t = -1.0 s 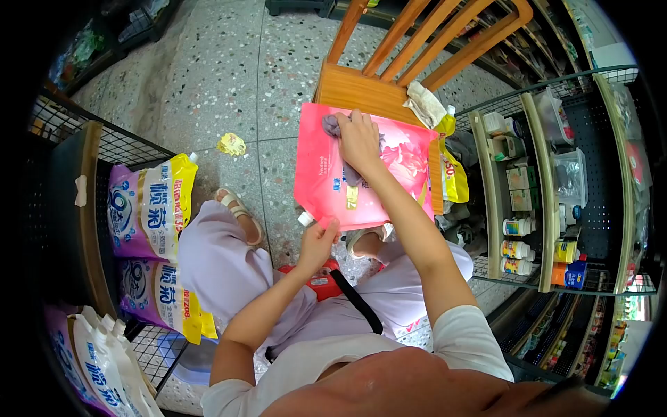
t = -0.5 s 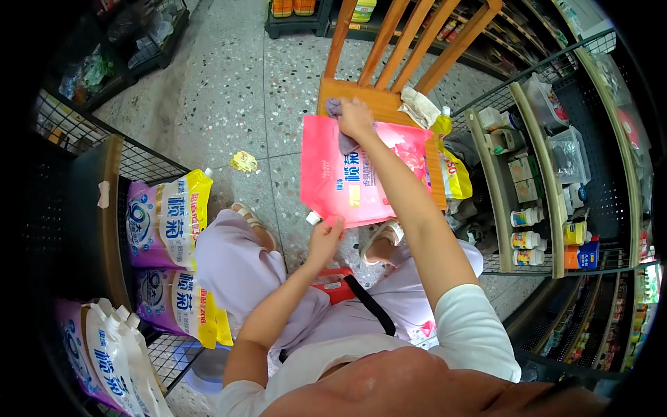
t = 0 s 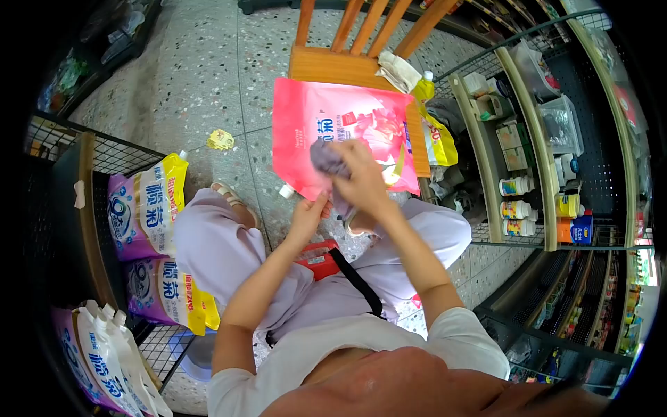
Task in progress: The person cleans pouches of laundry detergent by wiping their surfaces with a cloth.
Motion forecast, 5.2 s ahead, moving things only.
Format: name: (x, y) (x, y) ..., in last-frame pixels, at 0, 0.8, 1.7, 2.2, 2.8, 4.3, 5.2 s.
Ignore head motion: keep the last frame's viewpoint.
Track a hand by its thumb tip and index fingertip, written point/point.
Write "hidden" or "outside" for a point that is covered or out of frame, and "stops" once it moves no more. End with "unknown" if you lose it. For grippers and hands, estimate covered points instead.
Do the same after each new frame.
gray-purple cloth: (329, 163) (363, 185) (358, 180) (353, 153) (346, 104) (334, 158) (319, 88)
left hand: (323, 191)/(330, 208) (328, 194)/(334, 204) (342, 193)/(349, 204) (344, 193)/(352, 205) stops
right hand: (335, 174)/(330, 144) (369, 195)/(364, 179) (361, 197)/(365, 171) (359, 169)/(360, 142) (351, 108)/(348, 96) (345, 172)/(336, 149) (328, 93)/(323, 85)

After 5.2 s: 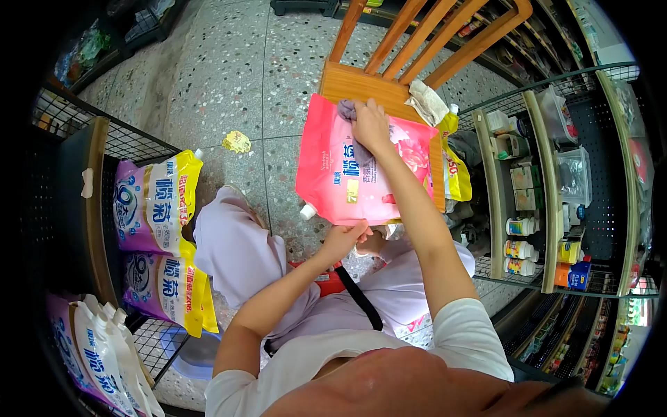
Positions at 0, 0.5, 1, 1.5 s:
gray-purple cloth: (349, 111) (390, 97) (417, 206) (383, 223)
left hand: (364, 221)/(370, 236) (363, 222)/(367, 235) (374, 228)/(378, 242) (353, 213)/(360, 221)
right hand: (358, 117)/(354, 107) (391, 99)/(395, 83) (419, 220)/(424, 196) (386, 235)/(387, 217)

